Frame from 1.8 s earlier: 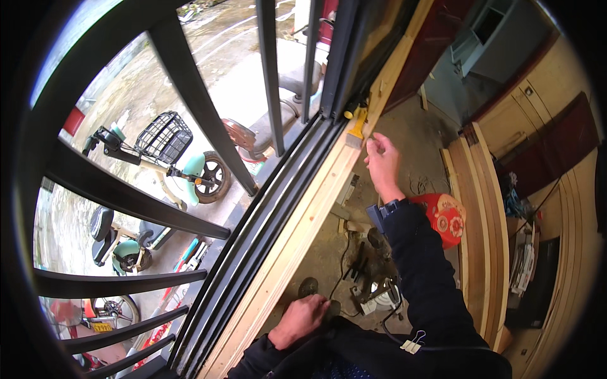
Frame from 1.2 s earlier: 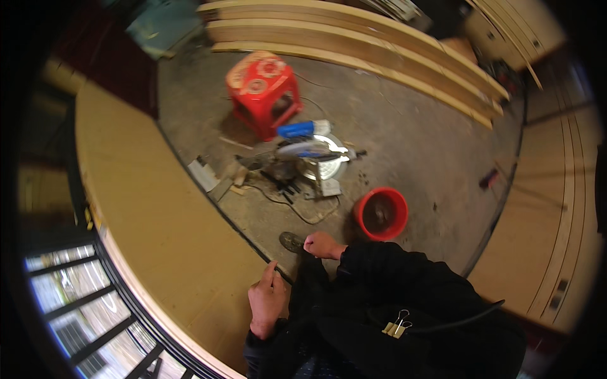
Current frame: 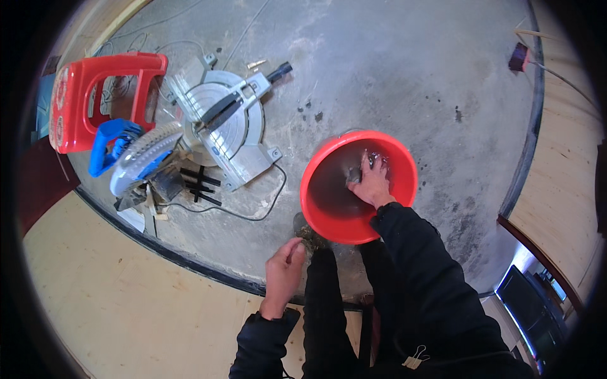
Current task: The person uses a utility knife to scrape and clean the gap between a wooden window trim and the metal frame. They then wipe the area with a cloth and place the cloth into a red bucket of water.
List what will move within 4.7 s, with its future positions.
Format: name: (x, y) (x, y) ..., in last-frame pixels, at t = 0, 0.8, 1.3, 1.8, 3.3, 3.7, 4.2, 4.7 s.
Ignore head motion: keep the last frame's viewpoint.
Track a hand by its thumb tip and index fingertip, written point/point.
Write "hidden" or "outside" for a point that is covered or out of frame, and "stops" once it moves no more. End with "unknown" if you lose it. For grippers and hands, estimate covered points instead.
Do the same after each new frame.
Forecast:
gray cloth: (362, 171) (361, 235) (352, 192) (351, 193) (369, 195) (367, 198) (372, 208) (373, 207)
left hand: (300, 248)/(299, 241) (330, 192)/(340, 188) (340, 181)/(325, 178) (352, 172)/(344, 171) (377, 202)/(369, 199) (346, 182)/(353, 185) (353, 200)/(358, 201) (356, 205)/(372, 212)
right hand: (351, 187)/(364, 157) (370, 252)/(350, 236) (362, 195)/(366, 182) (362, 166)/(340, 169) (359, 173)/(355, 173) (371, 175)/(368, 170) (381, 179)/(379, 172) (385, 171)/(373, 170)

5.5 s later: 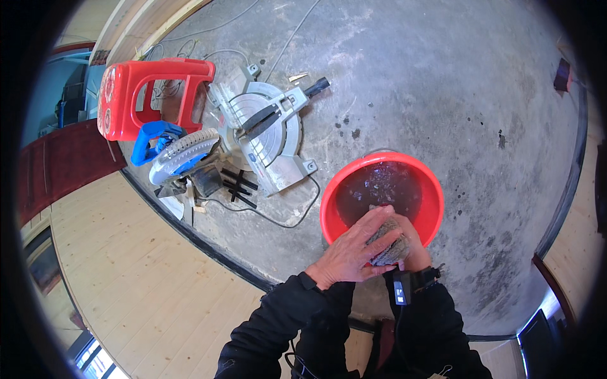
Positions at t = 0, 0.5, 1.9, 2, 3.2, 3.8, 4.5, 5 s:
gray cloth: (389, 245) (390, 239) (378, 234) (375, 235) (380, 229) (369, 232) (375, 228) (379, 233)
left hand: (387, 264)/(402, 230) (399, 244)/(397, 225) (378, 214)/(383, 212) (372, 214)/(376, 211) (379, 203)/(379, 189) (374, 214)/(376, 210) (368, 209)/(375, 183) (388, 207)/(394, 204)
right hand: (390, 212)/(377, 211) (384, 210)/(381, 208) (385, 215)/(386, 228) (381, 215)/(381, 227) (375, 246)/(368, 235) (358, 256)/(367, 232) (372, 254)/(365, 237) (369, 249)/(367, 240)

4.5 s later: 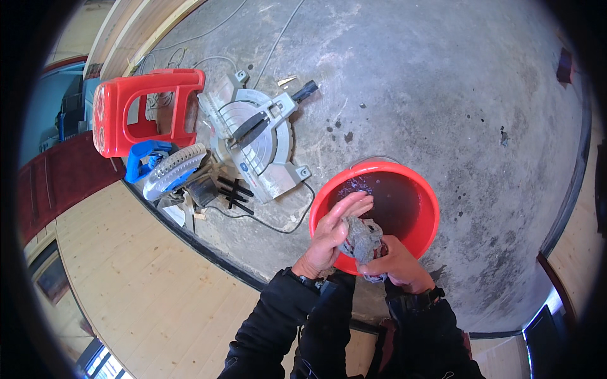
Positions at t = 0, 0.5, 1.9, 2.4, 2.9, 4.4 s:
gray cloth: (363, 243) (370, 245) (366, 301) (370, 337) (377, 324) (379, 334)
left hand: (353, 225)/(363, 195) (378, 219)/(385, 216) (371, 272)/(397, 235) (384, 305)/(399, 296) (375, 296)/(387, 287) (385, 348)/(372, 292)
right hand: (361, 268)/(355, 249) (359, 261)/(358, 251) (360, 325)/(349, 282) (354, 353)/(357, 329) (358, 339)/(373, 310) (362, 359)/(403, 328)

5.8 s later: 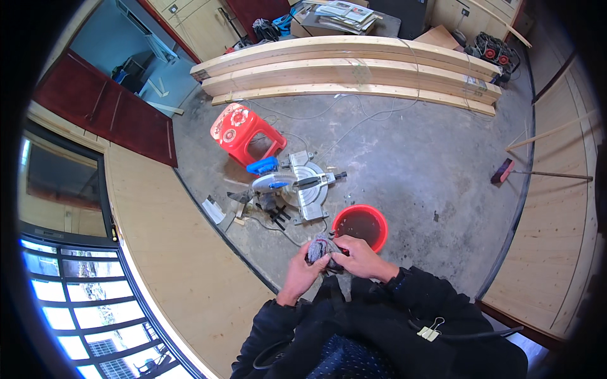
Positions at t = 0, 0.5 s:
left hand: (328, 256)/(319, 242) (330, 271)/(316, 251)

